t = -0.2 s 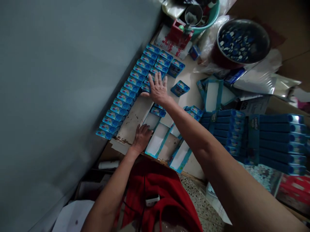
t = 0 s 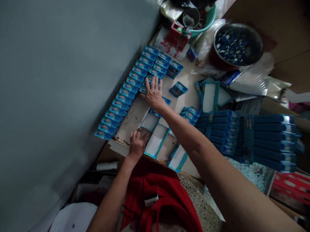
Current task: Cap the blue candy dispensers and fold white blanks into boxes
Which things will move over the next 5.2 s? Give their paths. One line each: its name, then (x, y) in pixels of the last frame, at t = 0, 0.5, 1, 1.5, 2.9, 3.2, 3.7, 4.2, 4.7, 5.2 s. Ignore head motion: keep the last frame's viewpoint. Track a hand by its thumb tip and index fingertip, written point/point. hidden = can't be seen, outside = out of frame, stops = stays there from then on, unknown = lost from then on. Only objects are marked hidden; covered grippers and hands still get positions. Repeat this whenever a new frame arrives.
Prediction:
bunch of blue candy dispensers: (149, 85) (155, 85) (187, 130) (188, 124) (184, 131) stops
bunch of blue candy dispensers: (159, 68) (159, 68) (159, 68) (159, 68) (161, 70) (170, 125) (155, 127) (153, 123) (155, 119) (154, 123)
left hand: (148, 138)/(149, 135) (141, 144)/(144, 141) (177, 144)/(178, 133) (179, 136)/(180, 126) (137, 153)/(134, 149) (139, 146)/(137, 143) (148, 135)/(145, 126) (147, 128)/(146, 122) (151, 124)/(147, 120) (109, 121)/(108, 120)
right hand: (141, 95)/(147, 79) (148, 93)/(154, 71) (178, 140)/(177, 130) (180, 133)/(181, 120) (155, 77)/(165, 57) (163, 130)/(175, 109) (152, 133)/(149, 126) (150, 127)/(148, 118) (151, 125)/(151, 114) (112, 144)/(118, 127)

